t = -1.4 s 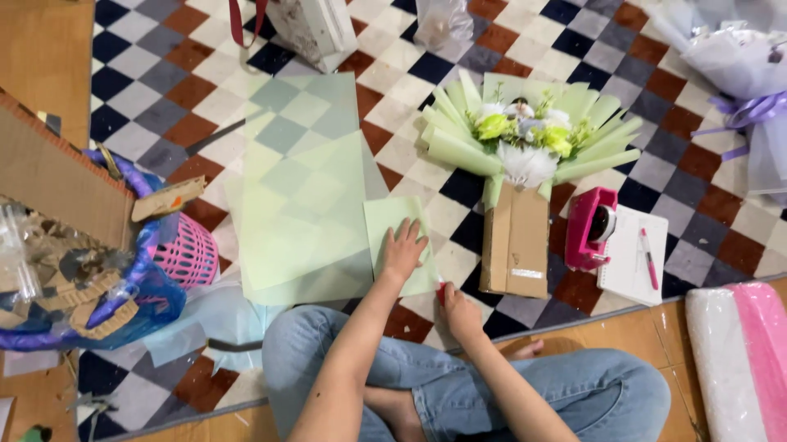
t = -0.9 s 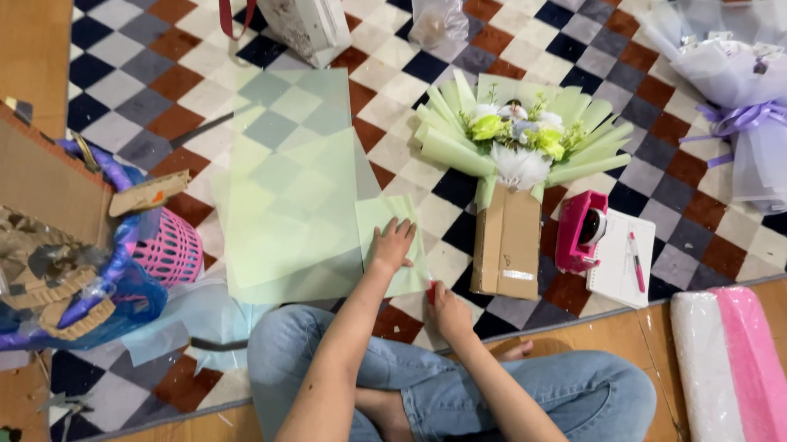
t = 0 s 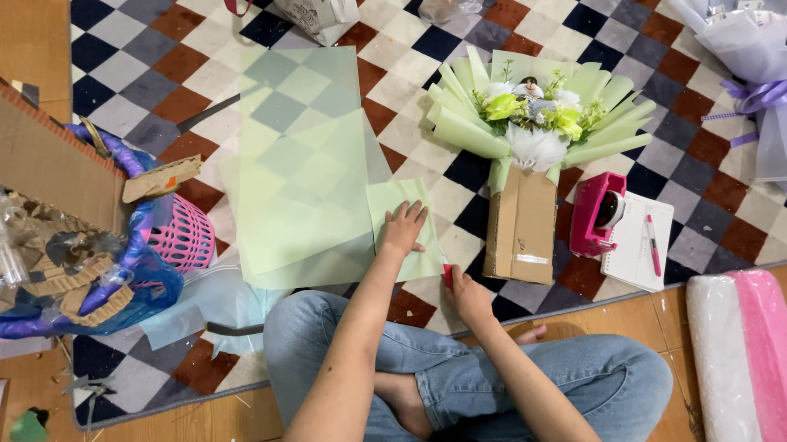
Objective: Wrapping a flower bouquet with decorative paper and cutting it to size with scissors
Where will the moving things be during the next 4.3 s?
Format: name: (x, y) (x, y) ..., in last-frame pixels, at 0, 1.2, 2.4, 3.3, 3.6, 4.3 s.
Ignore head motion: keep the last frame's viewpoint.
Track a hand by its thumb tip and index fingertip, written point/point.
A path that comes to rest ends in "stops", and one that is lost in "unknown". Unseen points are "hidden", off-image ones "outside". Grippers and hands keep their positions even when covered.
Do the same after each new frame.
red utility knife: (448, 274) (444, 261) (440, 241) (437, 225) (437, 220) (445, 187)
right hand: (448, 293)/(456, 271) (445, 276)/(452, 256) (440, 260)/(448, 238) (439, 244)/(446, 222) (440, 240)/(447, 218) (443, 208)/(456, 191)

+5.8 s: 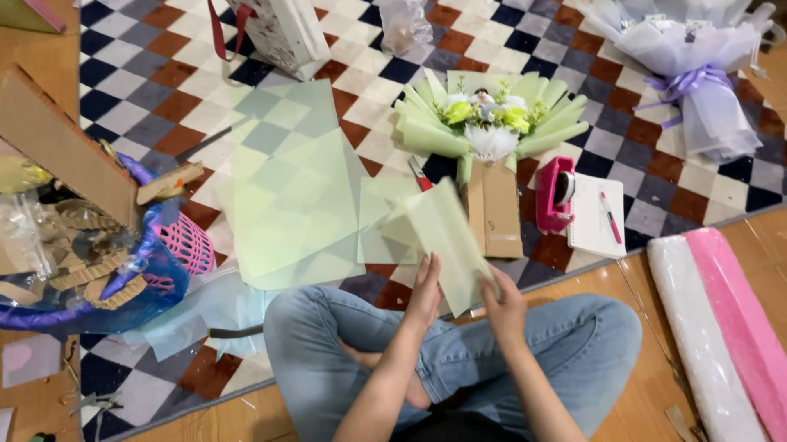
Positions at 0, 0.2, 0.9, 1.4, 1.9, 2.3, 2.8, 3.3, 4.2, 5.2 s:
small green wrapping paper piece: (445, 243) (448, 243) (471, 272) (461, 278) (456, 252) (395, 230) (437, 223) (519, 194) (525, 195) (516, 190)
green-wrapped flower bouquet with teddy bear: (491, 145) (491, 145) (491, 145) (491, 145) (491, 145) (484, 150) (447, 189) (450, 197) stops
left hand: (436, 250)/(430, 254) (466, 266)/(455, 249) (466, 289)/(464, 281) (435, 288)/(436, 278) (438, 272)/(434, 263) (384, 248)/(379, 239) (418, 231)/(414, 220) (533, 202)/(520, 206) (504, 198)/(506, 193) (491, 200)/(489, 190)
right hand: (481, 282)/(484, 265) (443, 317)/(449, 299) (478, 308)/(473, 299) (469, 302)/(471, 298) (525, 241)/(516, 246) (478, 232)/(500, 225) (473, 269)/(488, 265) (536, 220)/(526, 215) (514, 220)/(520, 225) (486, 217)/(490, 217)

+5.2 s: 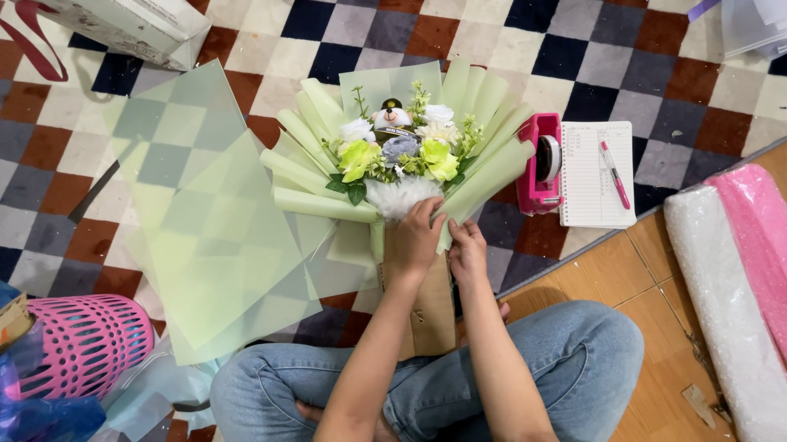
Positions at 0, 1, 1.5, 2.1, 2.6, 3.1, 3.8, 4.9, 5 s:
small green wrapping paper piece: (482, 184) (517, 213) (488, 186) (488, 182) (502, 194) (552, 266) (554, 306) (480, 290) (470, 301)
green-wrapped flower bouquet with teddy bear: (403, 199) (403, 199) (403, 199) (402, 195) (399, 200) (412, 235) (416, 231) (399, 196) (399, 196)
left hand: (447, 214)/(442, 199) (490, 257)/(484, 234) (452, 210)/(461, 200) (415, 231)/(342, 229) (404, 242)/(364, 229) (406, 297)/(371, 270) (400, 298)/(368, 270) (455, 361)/(434, 313) (426, 359)/(424, 340)
right hand: (451, 220)/(458, 214) (485, 250)/(498, 243) (468, 225)/(472, 214) (441, 220)/(448, 209) (442, 225)/(453, 205) (461, 281)/(473, 258) (475, 290)/(488, 264) (448, 330)/(449, 310) (441, 345)/(443, 323)

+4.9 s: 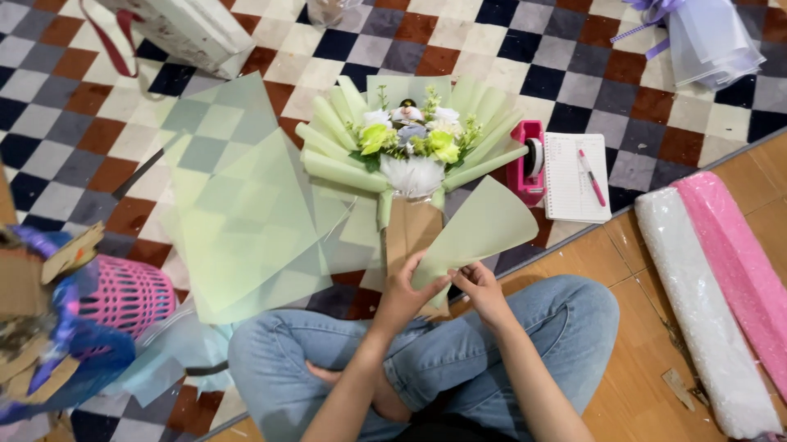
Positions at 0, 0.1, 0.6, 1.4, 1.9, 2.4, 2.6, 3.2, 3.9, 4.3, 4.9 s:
small green wrapping paper piece: (477, 233) (469, 240) (444, 285) (452, 275) (489, 202) (467, 186) (468, 185) (494, 212) (501, 235) (533, 264) (505, 260)
green-wrapped flower bouquet with teddy bear: (412, 176) (412, 176) (412, 176) (412, 176) (407, 180) (405, 182) (403, 183) (391, 199) (386, 214) (387, 214) (391, 218)
left hand: (456, 277)/(440, 249) (433, 277)/(431, 266) (418, 342)/(408, 317) (422, 324)/(416, 307) (393, 221)/(359, 215) (408, 211)/(378, 217) (408, 213)/(378, 217) (398, 259)/(360, 237) (387, 287)/(353, 250) (388, 289)/(349, 253) (390, 295)/(354, 260)
right hand: (450, 275)/(451, 261) (444, 285)/(446, 269) (444, 292)/(449, 278) (449, 292)/(457, 271) (465, 219)/(469, 214) (446, 199)/(451, 202) (450, 197)/(454, 197) (446, 238)/(454, 228) (439, 264)/(453, 242) (486, 278)/(502, 274) (445, 284)/(462, 270)

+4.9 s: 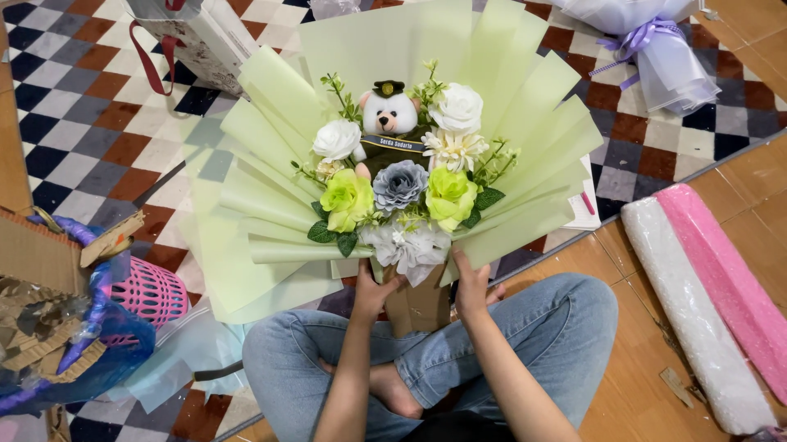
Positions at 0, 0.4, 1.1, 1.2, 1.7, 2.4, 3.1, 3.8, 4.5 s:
small green wrapping paper piece: (510, 236) (512, 237) (523, 237) (535, 226) (477, 221) (423, 249) (422, 284) (449, 268) (429, 289)
green-wrapped flower bouquet with teddy bear: (402, 214) (402, 218) (404, 209) (406, 195) (411, 190) stops
left hand: (404, 279)/(368, 249) (403, 283)/(369, 254) (407, 269)/(370, 241) (407, 260)/(372, 238) (416, 230)/(385, 232) (432, 250)/(423, 252) (417, 257)/(408, 253) (432, 307)/(426, 292) (421, 273)/(416, 268)
right hand: (457, 259)/(471, 248) (455, 246)/(467, 237) (463, 248)/(472, 245) (481, 245)/(492, 246) (484, 246)/(498, 243) (428, 295)/(438, 275) (419, 327)/(425, 311) (439, 308)/(444, 299) (425, 332)/(428, 321)

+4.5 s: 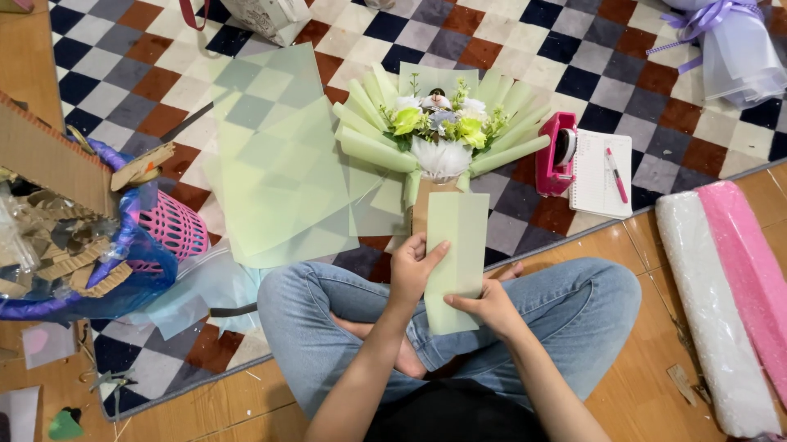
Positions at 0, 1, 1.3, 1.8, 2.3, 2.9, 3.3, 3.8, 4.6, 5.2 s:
small green wrapping paper piece: (455, 260) (450, 263) (454, 258) (495, 231) (503, 232) (493, 249) (493, 240) (508, 224) (501, 226) (512, 246)
left hand: (450, 242)/(444, 237) (443, 249)/(439, 255) (449, 243)/(443, 248) (457, 267)/(454, 253) (456, 271)/(452, 258) (452, 265)/(452, 257) (452, 261)/(447, 252) (470, 267)/(457, 258) (445, 256)/(442, 242) (442, 251)/(440, 233)
right hand: (445, 303)/(449, 293) (435, 307)/(443, 298) (438, 300)/(447, 294) (459, 268)/(471, 258) (457, 267)/(478, 249) (453, 268)/(468, 251) (452, 267)/(464, 252) (460, 259)/(473, 248) (484, 259)/(495, 240) (457, 268)/(471, 244)

